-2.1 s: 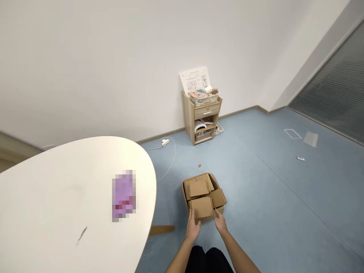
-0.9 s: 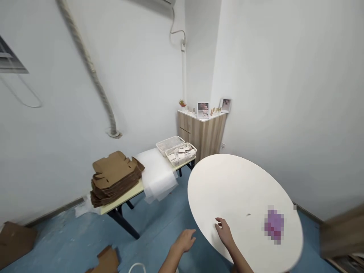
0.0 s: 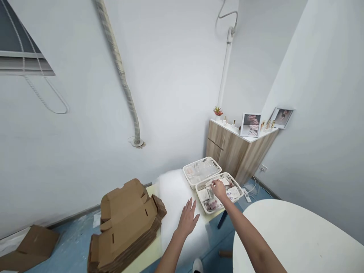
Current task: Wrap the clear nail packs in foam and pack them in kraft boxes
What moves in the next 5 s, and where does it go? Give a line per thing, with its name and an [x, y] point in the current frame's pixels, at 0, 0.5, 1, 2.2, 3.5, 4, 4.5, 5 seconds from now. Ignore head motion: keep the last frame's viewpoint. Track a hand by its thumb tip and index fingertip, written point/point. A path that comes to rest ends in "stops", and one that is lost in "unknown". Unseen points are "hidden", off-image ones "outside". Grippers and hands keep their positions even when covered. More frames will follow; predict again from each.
clear plastic nail case: hidden [205, 173] [211, 188] outside outside stops
white card of press-on nails: hidden hidden hidden hidden hidden [217, 193] [220, 191] [282, 253]
left hand: [197, 215]/[195, 201] [198, 193]/[197, 184] [207, 183]/[215, 184] outside [219, 216]/[221, 206] [211, 216]/[212, 204] [210, 216]/[211, 203] [250, 256]/[250, 236]
right hand: [212, 185]/[211, 183] [203, 176]/[202, 175] [216, 185]/[213, 187] outside [251, 225]/[250, 217] [216, 198]/[214, 196] [224, 194]/[223, 194] [284, 257]/[287, 252]

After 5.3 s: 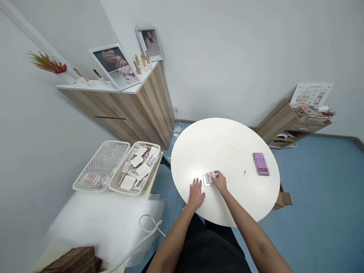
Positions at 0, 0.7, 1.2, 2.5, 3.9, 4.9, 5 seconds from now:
clear plastic nail case: [209, 180] [217, 178] [215, 178] [218, 163] stops
white card of press-on nails: [210, 177] [209, 179] [212, 179] [216, 164] stops
white foam sheet: [105, 226] [105, 226] [105, 226] [105, 226] [105, 226] [118, 233] [124, 228]
left hand: [204, 193]/[203, 180] [205, 194]/[206, 180] [207, 195]/[210, 183] [211, 178]/[211, 167] [130, 249]/[122, 237] [130, 231]/[135, 222] [145, 224]/[150, 215]
right hand: [213, 177]/[213, 173] [224, 178]/[225, 176] [219, 177]/[215, 174] [217, 168]/[217, 161] [138, 224]/[129, 224] [141, 211]/[136, 214] [155, 203]/[149, 205]

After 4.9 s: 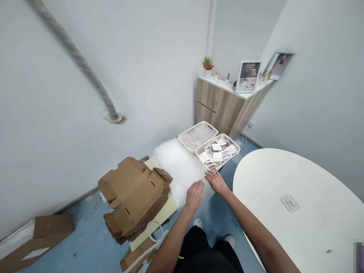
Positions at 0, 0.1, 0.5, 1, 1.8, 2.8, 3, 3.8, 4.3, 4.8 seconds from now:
clear plastic nail case: [289, 203] [289, 203] [289, 203] [289, 203] [285, 197] [258, 207] stops
white card of press-on nails: [289, 203] [289, 203] [289, 203] [289, 203] [285, 197] [258, 207] stops
white foam sheet: [185, 180] [191, 180] [247, 192] [262, 202] [259, 200] [259, 200] [259, 200] [260, 203] [259, 202] [260, 200]
left hand: [202, 186]/[205, 184] [213, 191]/[217, 188] [254, 216]/[260, 208] [256, 217]/[265, 210] [256, 221]/[261, 211] [250, 218]/[255, 216] [250, 215]/[255, 217] [251, 214]/[255, 216] [253, 206]/[252, 208] [259, 217]/[272, 217]
right hand: [209, 180]/[204, 178] [221, 183]/[215, 181] [283, 214]/[272, 202] [276, 234]/[271, 220] [289, 204]/[293, 195] [268, 219]/[263, 206] [268, 219]/[265, 208] [277, 229]/[271, 225] [268, 219]/[270, 218] [268, 215]/[271, 215]

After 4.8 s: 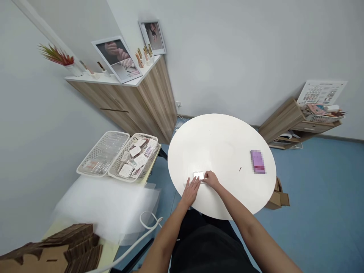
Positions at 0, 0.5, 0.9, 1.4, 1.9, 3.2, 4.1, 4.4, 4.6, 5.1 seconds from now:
clear plastic nail case: [198, 177] [198, 177] [198, 178] [198, 177] [198, 178] [196, 166] hidden hidden hidden hidden
white foam sheet: [198, 171] [198, 170] [196, 172] [197, 172] [198, 173] [196, 166] [201, 179] stops
left hand: [195, 189]/[202, 181] [191, 184]/[197, 177] [180, 183]/[183, 181] [195, 194]/[202, 184] [194, 185]/[201, 181] [194, 164]/[194, 164] [197, 181]/[200, 177] [199, 191]/[202, 180] [197, 193]/[202, 181] [198, 186]/[200, 180]
right hand: [203, 180]/[205, 178] [204, 184]/[200, 177] [203, 182]/[200, 177] [202, 181]/[199, 172] [203, 180]/[200, 174] [201, 164]/[200, 163] [204, 177]/[204, 176] [208, 185]/[205, 176] [206, 191]/[201, 180] [206, 184]/[202, 179]

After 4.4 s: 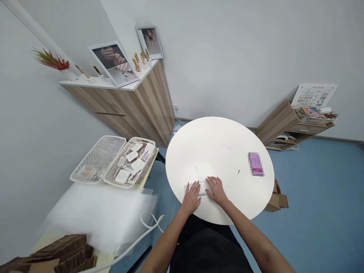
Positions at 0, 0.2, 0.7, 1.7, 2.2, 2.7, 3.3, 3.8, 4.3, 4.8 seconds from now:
white foam sheet: [202, 185] [201, 185] [200, 185] [197, 175] [192, 177] [193, 177] [198, 173] [198, 173] [200, 166] [212, 162]
left hand: [198, 196]/[201, 184] [196, 197]/[201, 185] [197, 190]/[199, 184] [198, 187]/[202, 178] [196, 191]/[201, 181] [187, 182]/[186, 183] [198, 179]/[200, 177] [196, 182]/[202, 175] [197, 166]/[198, 162] [209, 162]/[208, 159]
right hand: [207, 189]/[204, 180] [206, 195]/[200, 184] [205, 188]/[201, 183] [210, 175]/[214, 172] [202, 180]/[199, 175] [202, 191]/[197, 180] [205, 192]/[197, 181] [207, 181]/[203, 175] [206, 171]/[205, 162] [218, 164]/[218, 160]

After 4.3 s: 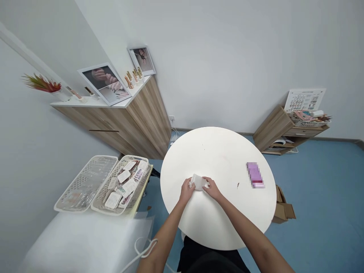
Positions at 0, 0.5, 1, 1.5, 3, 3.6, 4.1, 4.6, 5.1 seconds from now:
white foam sheet: [198, 182] [210, 177] [215, 174] stops
flat kraft box blank: outside outside outside outside outside outside outside [188, 204] [197, 203]
left hand: [194, 184]/[195, 179] [207, 177]/[206, 174] [208, 181]/[208, 171] [154, 221]/[148, 211] outside outside outside [185, 233]/[187, 216] [199, 225]/[202, 218]
right hand: [204, 188]/[202, 178] [217, 178]/[217, 173] [220, 174]/[220, 169] [182, 191]/[180, 178] outside outside [106, 257]/[89, 256] [203, 214]/[195, 208] [207, 218]/[206, 220]

